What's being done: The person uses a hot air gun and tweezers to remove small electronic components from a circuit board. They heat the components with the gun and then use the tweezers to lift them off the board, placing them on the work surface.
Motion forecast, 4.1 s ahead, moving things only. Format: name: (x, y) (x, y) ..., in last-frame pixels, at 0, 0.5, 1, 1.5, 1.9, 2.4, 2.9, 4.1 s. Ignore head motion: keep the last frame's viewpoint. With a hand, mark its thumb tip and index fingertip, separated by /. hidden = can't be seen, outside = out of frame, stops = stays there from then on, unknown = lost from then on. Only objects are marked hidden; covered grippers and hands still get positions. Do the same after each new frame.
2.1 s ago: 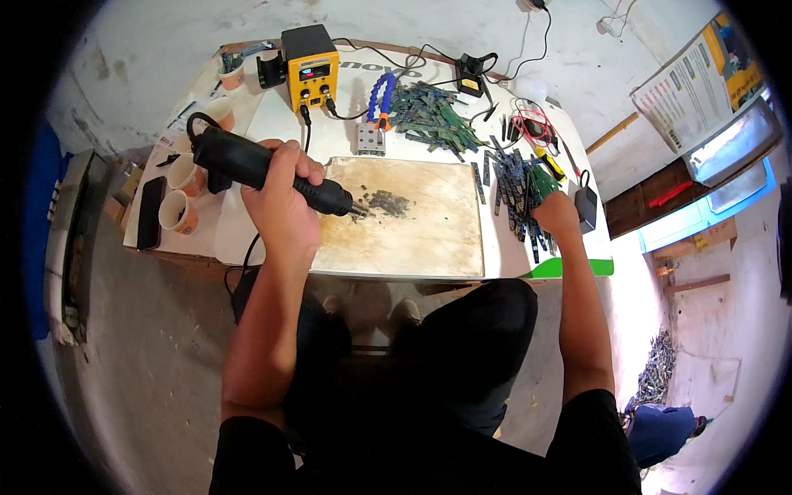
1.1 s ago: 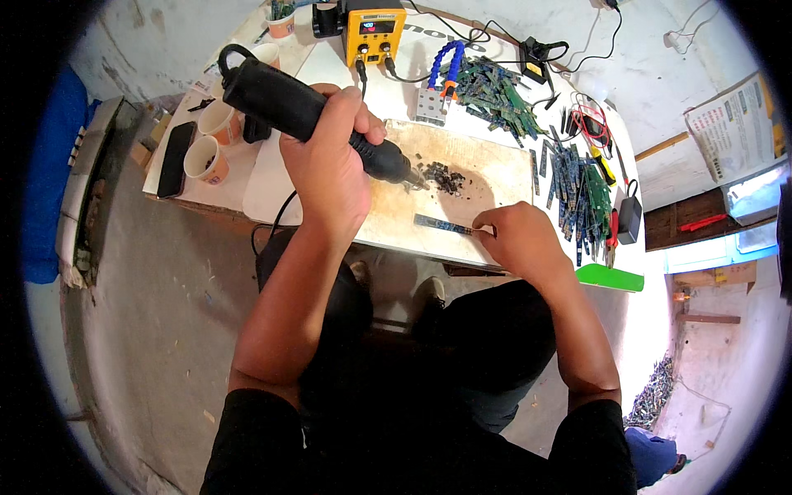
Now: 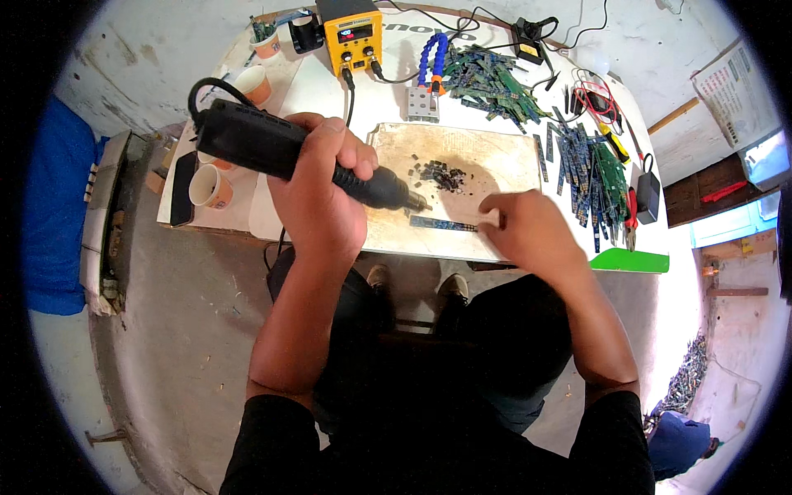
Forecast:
black hot air gun: (297, 157) (312, 164) (323, 165) (326, 164) (331, 165) (340, 166) (340, 165) (329, 160)
left hand: (336, 125)/(323, 124) (368, 140)/(350, 140) (383, 146)/(365, 142) (382, 143)/(364, 139) (384, 144)/(366, 138) (395, 147)/(379, 140) (395, 144)/(377, 138) (381, 137)/(363, 133)
right hand: (489, 224)/(490, 215) (499, 165)/(486, 157) (490, 176)/(480, 162) (495, 174)/(488, 157) stops

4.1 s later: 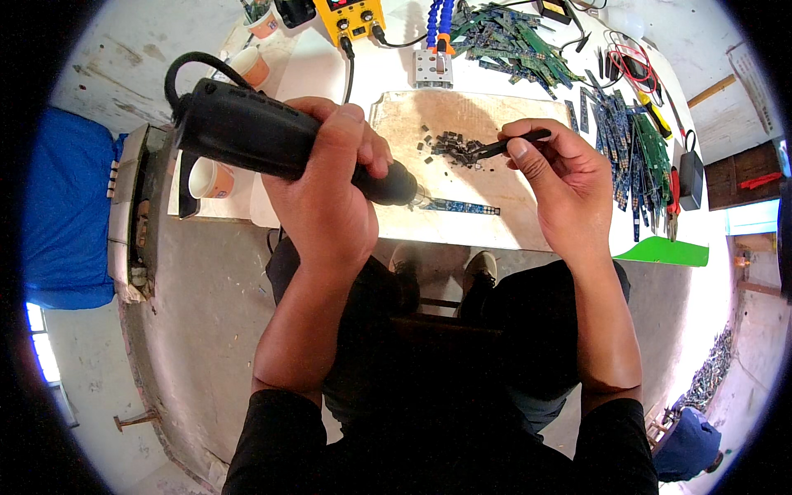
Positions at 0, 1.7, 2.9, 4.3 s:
black curved tweezers: (509, 144) (501, 151) (496, 165) (459, 185)
left hand: (354, 112)/(333, 109) (359, 116)/(338, 113) (362, 117)/(350, 122) (360, 118)/(348, 123)
right hand: (512, 148)/(505, 130) (501, 156)/(501, 146) (501, 172)/(498, 161) (462, 195)/(463, 182)

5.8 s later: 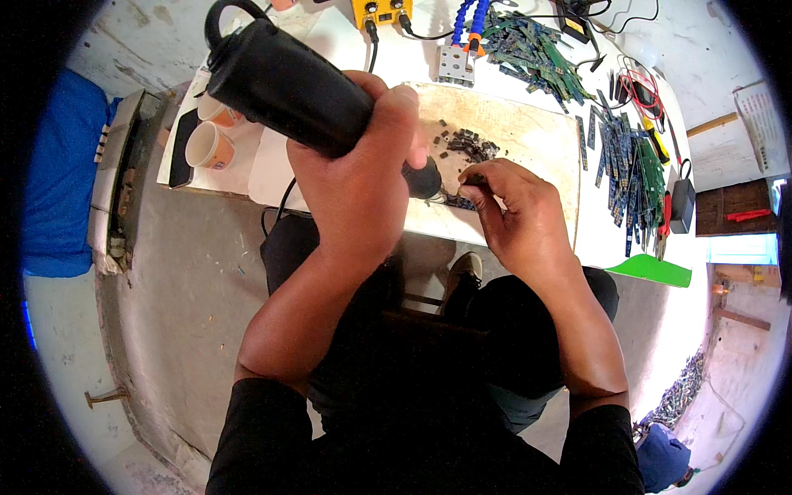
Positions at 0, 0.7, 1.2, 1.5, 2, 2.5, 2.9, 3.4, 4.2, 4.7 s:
black curved tweezers: (471, 182) (472, 183) (471, 184) (471, 183) (472, 183) (492, 164) (478, 186) (475, 184) (474, 186) (478, 180)
right hand: (473, 193)/(474, 183) (473, 193)/(474, 183) (472, 194)/(474, 184) (471, 194)/(473, 183) (476, 194)/(476, 181) (490, 176)/(493, 164) (474, 194)/(477, 184) (471, 195)/(472, 183) (468, 196)/(471, 184) (476, 189)/(478, 176)

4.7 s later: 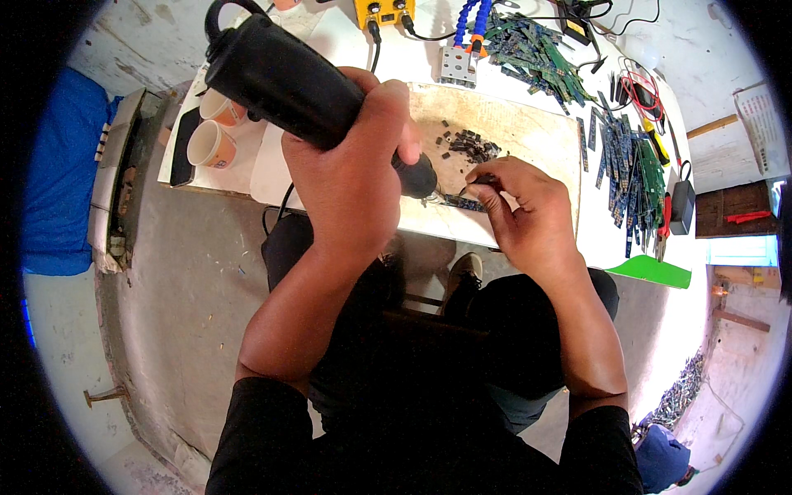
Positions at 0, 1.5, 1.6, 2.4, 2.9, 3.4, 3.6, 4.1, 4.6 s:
black curved tweezers: (480, 181) (474, 190) (474, 192) (478, 192) (500, 184) (508, 164) (507, 168) (489, 188) (487, 188)
right hand: (478, 189)/(480, 177) (471, 201)/(473, 190) (471, 203)/(472, 191) (479, 195)/(479, 182) (498, 193)/(499, 178) (507, 171)/(509, 159) (506, 176)/(510, 163) (487, 197)/(488, 188) (486, 197)/(486, 186)

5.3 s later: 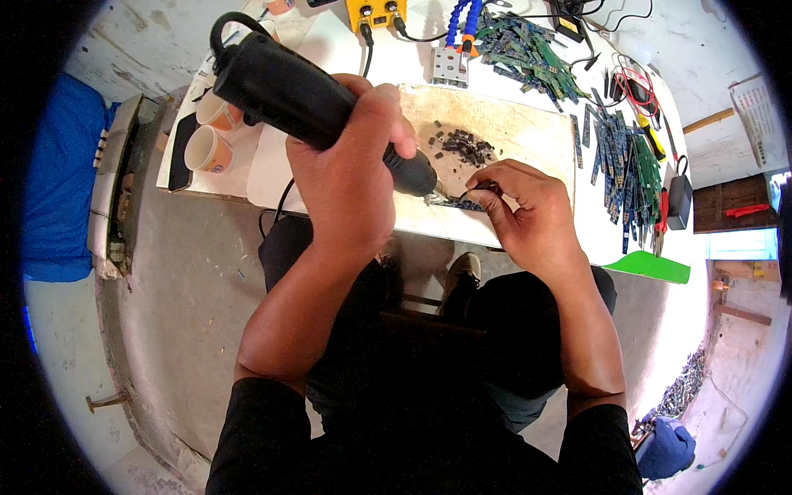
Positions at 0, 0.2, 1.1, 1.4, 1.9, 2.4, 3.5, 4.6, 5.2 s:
black curved tweezers: (481, 187) (481, 187) (480, 185) (479, 185) (480, 185) (479, 186) (508, 142) (489, 187) (489, 187)
right hand: (480, 197)/(478, 184) (479, 197)/(478, 184) (478, 197)/(478, 184) (477, 196)/(478, 183) (479, 196)/(477, 184) (479, 197)/(477, 184) (502, 153)/(505, 143) (488, 197)/(487, 186) (487, 196)/(488, 186)

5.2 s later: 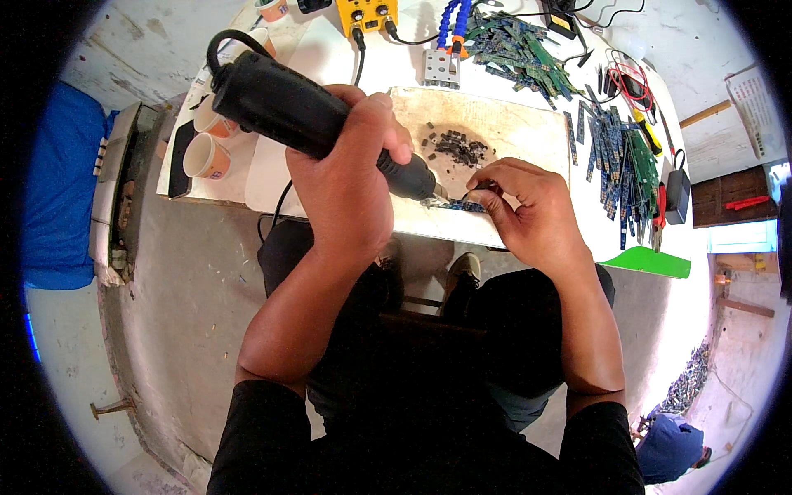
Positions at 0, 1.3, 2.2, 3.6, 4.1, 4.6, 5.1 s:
black hot air gun: (319, 125) (321, 128) (354, 139) stops
black curved tweezers: (481, 187) (507, 163) (512, 197) stops
left hand: (380, 99)/(374, 117) (382, 98)/(373, 117) (414, 115)/(400, 112) stops
right hand: (480, 195)/(480, 186) (507, 169)/(511, 159) (510, 204)/(511, 193) stops

